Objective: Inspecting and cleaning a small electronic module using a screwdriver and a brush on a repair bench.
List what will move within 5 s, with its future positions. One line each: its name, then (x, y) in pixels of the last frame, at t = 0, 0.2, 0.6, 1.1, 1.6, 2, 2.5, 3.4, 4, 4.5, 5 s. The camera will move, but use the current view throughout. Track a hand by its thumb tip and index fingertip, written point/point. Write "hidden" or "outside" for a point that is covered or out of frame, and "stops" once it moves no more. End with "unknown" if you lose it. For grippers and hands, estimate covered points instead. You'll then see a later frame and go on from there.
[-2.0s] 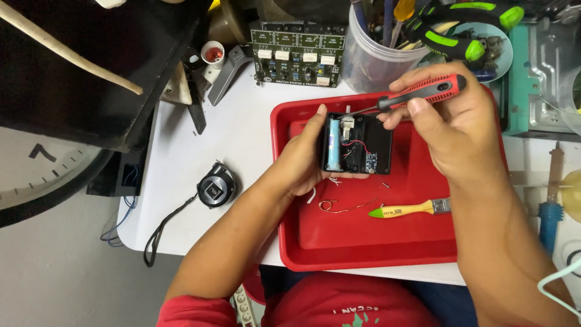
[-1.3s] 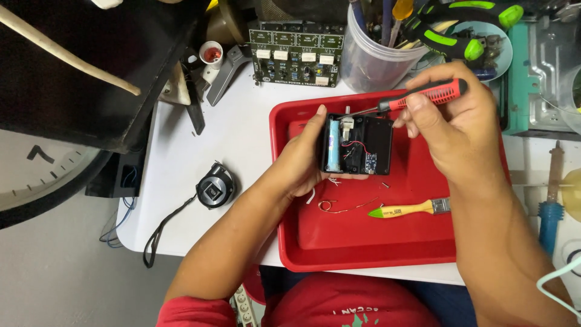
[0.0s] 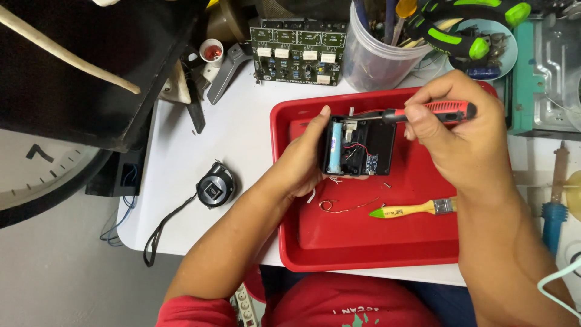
black electronic module with blue battery: (360, 146) (359, 146) (357, 144) (357, 144) (355, 140) (355, 140) (355, 141) (357, 145) (356, 144) (359, 144) (355, 135)
red and black screwdriver: (416, 114) (413, 109) (408, 105) (410, 103) (409, 137) (414, 155) (410, 147) (413, 108) (411, 107) (426, 107) (479, 131)
left hand: (328, 107)/(363, 128) (328, 108)/(363, 127) (326, 105)/(365, 124) (326, 106)/(360, 125) (321, 108)/(361, 115) (320, 109)/(364, 114) (321, 109)/(357, 121) (325, 106)/(356, 126) (323, 105)/(356, 124) (325, 107)/(354, 125) (316, 102)/(355, 118)
right hand: (410, 105)/(413, 107) (406, 115)/(411, 101) (403, 113)/(407, 100) (407, 110)/(408, 98) (403, 151)/(413, 125) (413, 167)/(423, 142) (407, 158)/(416, 133) (425, 99)/(414, 91) (425, 101)/(437, 94) (453, 101)/(467, 88) (536, 142)/(526, 109)

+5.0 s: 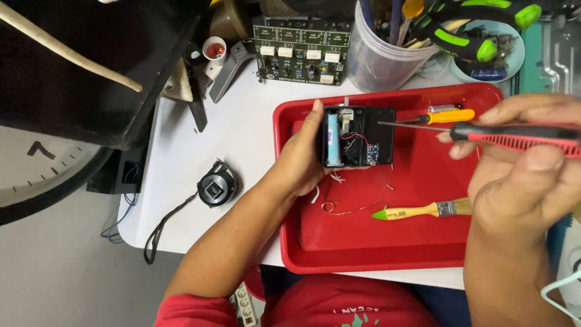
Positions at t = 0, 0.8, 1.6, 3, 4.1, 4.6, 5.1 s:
black electronic module with blue battery: (358, 136) (357, 138) (357, 138) (352, 137) (324, 112) (320, 111) (271, 90)
red and black screwdriver: (486, 134) (412, 155) (412, 161) (497, 156) (376, 178) stops
red and black screwdriver: hidden hidden hidden hidden (382, 118) (382, 118) (362, 120)
left hand: (319, 102)/(358, 119) (319, 103)/(353, 121) (320, 103)/(352, 122) (313, 99)/(356, 115) (294, 89)/(320, 93) (268, 82)/(320, 87) (195, 72)/(272, 58)
right hand: (545, 147)/(535, 113) (424, 175)/(441, 144) (431, 184)/(443, 151) (569, 172)/(554, 130) (439, 151)/(440, 136) (429, 132)/(437, 119) (382, 122)/(389, 127)

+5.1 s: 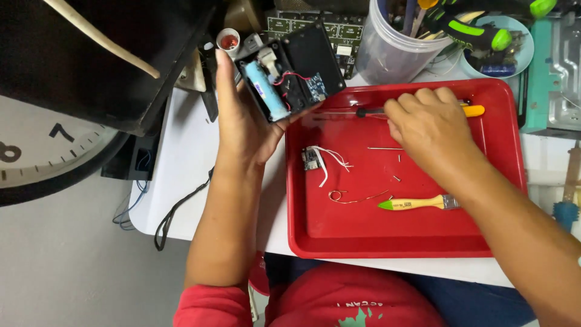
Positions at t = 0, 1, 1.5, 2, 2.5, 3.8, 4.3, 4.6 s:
black electronic module with blue battery: (290, 74) (345, 108) (355, 119) (358, 122) (363, 119) (354, 107) (341, 94) (343, 96)
red and black screwdriver: (374, 112) (510, 126) (409, 165) (412, 165) (408, 160) (451, 135) (397, 172) (399, 171)
left hand: (221, 53)/(291, 44) (301, 75)/(347, 79) (311, 86)/(366, 93) (313, 90)/(367, 96) (321, 82)/(371, 90) (318, 80)/(360, 84) (292, 69)/(336, 66) (297, 72)/(339, 72)
right hand: (394, 113)/(401, 118) outside/(550, 101) (438, 187)/(441, 155) (438, 186)/(442, 158) (436, 178)/(444, 151) (516, 141)/(509, 124) (399, 182)/(393, 163) (403, 183)/(398, 159)

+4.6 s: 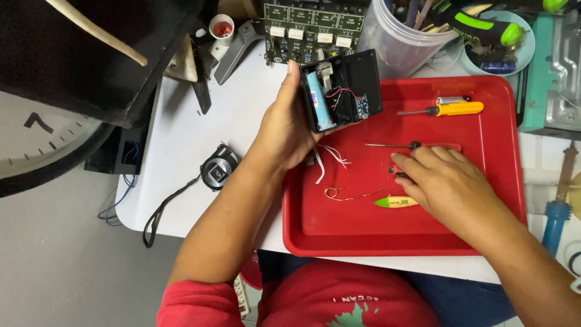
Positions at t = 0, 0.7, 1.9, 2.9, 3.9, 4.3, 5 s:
black electronic module with blue battery: (342, 91) (360, 113) (362, 116) stops
red and black screwdriver: (399, 171) (423, 156) stops
wooden paintbrush with green tip: (407, 202) (492, 147) (435, 142) (430, 142) (438, 140) (455, 141) (429, 150)
left hand: (295, 64)/(339, 65) (324, 80)/(363, 93) (332, 82)/(363, 104) (332, 83)/(362, 104) (332, 83)/(363, 102) (331, 83)/(365, 102) (332, 83)/(362, 105)
right hand: (400, 182)/(396, 156) (477, 148)/(486, 138) (425, 146)/(430, 130) (415, 144)/(418, 130) (426, 145)/(430, 126) (445, 144)/(451, 127) (414, 153)/(415, 139)

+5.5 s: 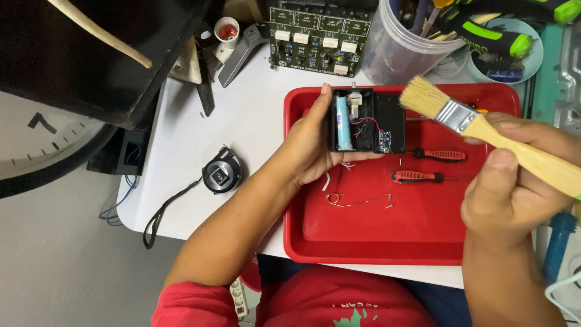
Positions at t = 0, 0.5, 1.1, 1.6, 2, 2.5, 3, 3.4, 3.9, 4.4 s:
black electronic module with blue battery: (368, 121) (385, 163) (366, 126) (365, 128) (363, 128) (372, 130) (374, 135) (375, 136) (332, 90) (346, 108)
wooden paintbrush with green tip: (499, 138) (530, 127) (512, 131) (438, 147) (442, 144) (460, 165) (468, 167) (451, 165) (532, 142) (436, 163)
left hand: (327, 84)/(372, 98) (337, 125)/(391, 138) (335, 93)/(373, 106) (340, 96)/(374, 110) (341, 97)/(373, 110) (341, 94)/(377, 110) (341, 95)/(378, 110) (346, 98)/(378, 111) (276, 59)/(331, 61) (343, 79)/(344, 95)
right hand: (503, 149)/(509, 130) (569, 153)/(552, 128) (537, 148)/(534, 129) (431, 151)/(432, 134) (435, 145)/(439, 132) (447, 166)/(446, 150) (458, 174)/(470, 154) (441, 174)/(447, 152) (570, 143)/(541, 140) (416, 160)/(408, 155)

